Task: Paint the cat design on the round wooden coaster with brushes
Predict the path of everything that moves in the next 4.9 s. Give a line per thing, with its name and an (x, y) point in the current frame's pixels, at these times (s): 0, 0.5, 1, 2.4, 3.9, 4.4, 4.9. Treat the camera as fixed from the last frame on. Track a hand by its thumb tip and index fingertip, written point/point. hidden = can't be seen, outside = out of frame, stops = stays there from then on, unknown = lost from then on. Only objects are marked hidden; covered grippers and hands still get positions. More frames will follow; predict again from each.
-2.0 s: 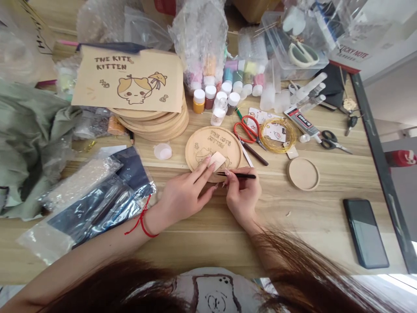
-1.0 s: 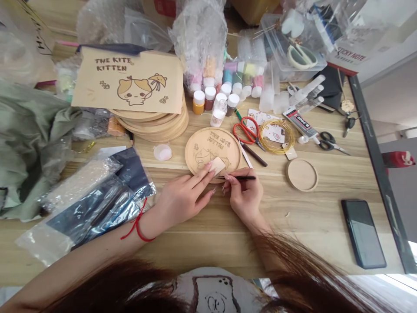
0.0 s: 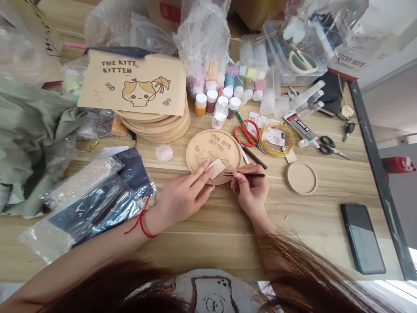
small rectangular wooden tag: (216, 169) (216, 173) (216, 173) (219, 179) (227, 200) (222, 199) (232, 185)
black tweezers: (245, 175) (254, 163) (237, 165) (246, 171) (241, 208) (238, 191) (251, 183)
left hand: (209, 189)/(215, 169) (210, 188)/(204, 161) (218, 204)/(214, 202) (209, 187)/(203, 177) (211, 201)/(221, 196) (208, 203)/(222, 199) (218, 215)/(218, 202)
right hand: (236, 172)/(240, 175) (248, 159)/(251, 162) (230, 165)/(233, 163) (241, 168)/(241, 170) (234, 183)/(235, 203) (227, 184)/(222, 193) (240, 175)/(234, 187)

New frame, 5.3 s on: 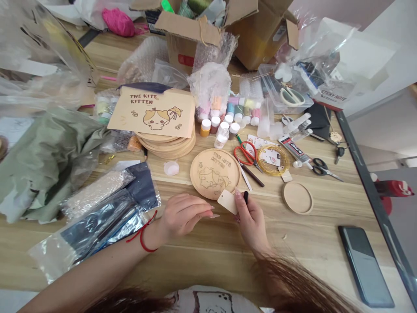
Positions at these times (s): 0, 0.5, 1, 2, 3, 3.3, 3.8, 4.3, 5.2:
small rectangular wooden tag: (228, 202) (230, 203) (221, 212) stops
black tweezers: (245, 200) (244, 208) (246, 201) (251, 192) (254, 180) (254, 178) (237, 221) (248, 171) (255, 183)
left hand: (210, 214)/(213, 212) (202, 211)/(213, 210) (203, 206)/(207, 204) (173, 171)/(219, 184) (180, 177)/(228, 196) (201, 196)/(213, 201) (218, 241)/(225, 197) (164, 174)/(228, 191) (177, 178)/(227, 203)
right hand: (236, 193)/(234, 207) (237, 194)/(235, 209) (233, 195)/(235, 201) (239, 202)/(236, 175) (236, 209)/(226, 186) (266, 189)/(262, 167) (250, 187)/(217, 184) (245, 192)/(244, 164) (235, 205)/(223, 185)

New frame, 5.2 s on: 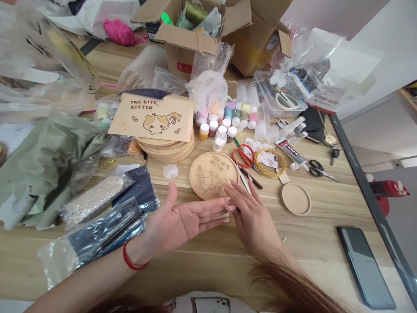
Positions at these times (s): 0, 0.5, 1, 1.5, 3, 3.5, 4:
black tweezers: (253, 185) (257, 191) (236, 176) (235, 180) (226, 189) (226, 189) (229, 186)
left hand: (176, 181)/(226, 205) (200, 201)/(208, 199) (196, 198)/(197, 208) (202, 205)/(200, 206) (200, 215)/(185, 223) stops
right hand: (234, 207)/(221, 188) (268, 171)/(245, 180) (238, 168)/(228, 174) (231, 175)/(227, 180) (220, 190)/(219, 189) (220, 191)/(219, 188) (224, 187)/(223, 187)

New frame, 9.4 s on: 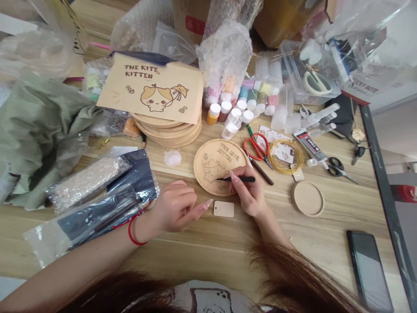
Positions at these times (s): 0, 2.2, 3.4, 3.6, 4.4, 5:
black tweezers: (237, 179) (205, 194) (202, 193) (202, 193) (206, 197) (208, 201)
palette knife with dark brown handle: (258, 169) (258, 169) (248, 182) stops
left hand: (204, 204)/(189, 215) (205, 191)/(203, 209) (212, 194)/(206, 194) (213, 194)/(207, 194) (213, 202)/(209, 200) (212, 207)/(210, 200)
right hand: (233, 178)/(231, 180) (219, 205)/(218, 196) (260, 188)/(258, 187) (258, 188)/(254, 187) (262, 186)/(259, 186) (259, 185)/(256, 184)

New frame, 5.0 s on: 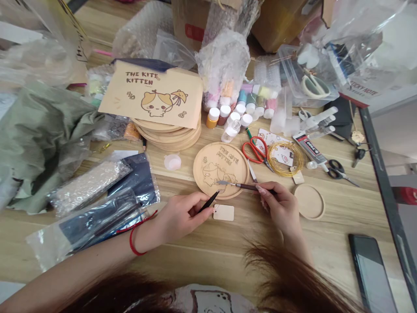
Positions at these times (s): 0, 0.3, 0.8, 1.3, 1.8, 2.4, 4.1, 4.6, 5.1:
black tweezers: (207, 204) (207, 205) (208, 204) (208, 205) (208, 204) (209, 220) stops
palette knife with dark brown handle: (247, 186) (247, 186) (247, 186) (247, 186) (254, 186) (252, 175) (251, 189) stops
left hand: (212, 210)/(210, 204) (212, 210)/(209, 204) (212, 210)/(209, 204) (210, 211)/(210, 204) (212, 211)/(210, 206) (214, 223)/(219, 216) stops
right hand: (259, 188)/(256, 187) (259, 188)/(256, 187) (259, 188)/(256, 187) (258, 188)/(257, 187) (267, 189)/(263, 188) (269, 161)/(256, 169) (244, 185)/(246, 187) unknown

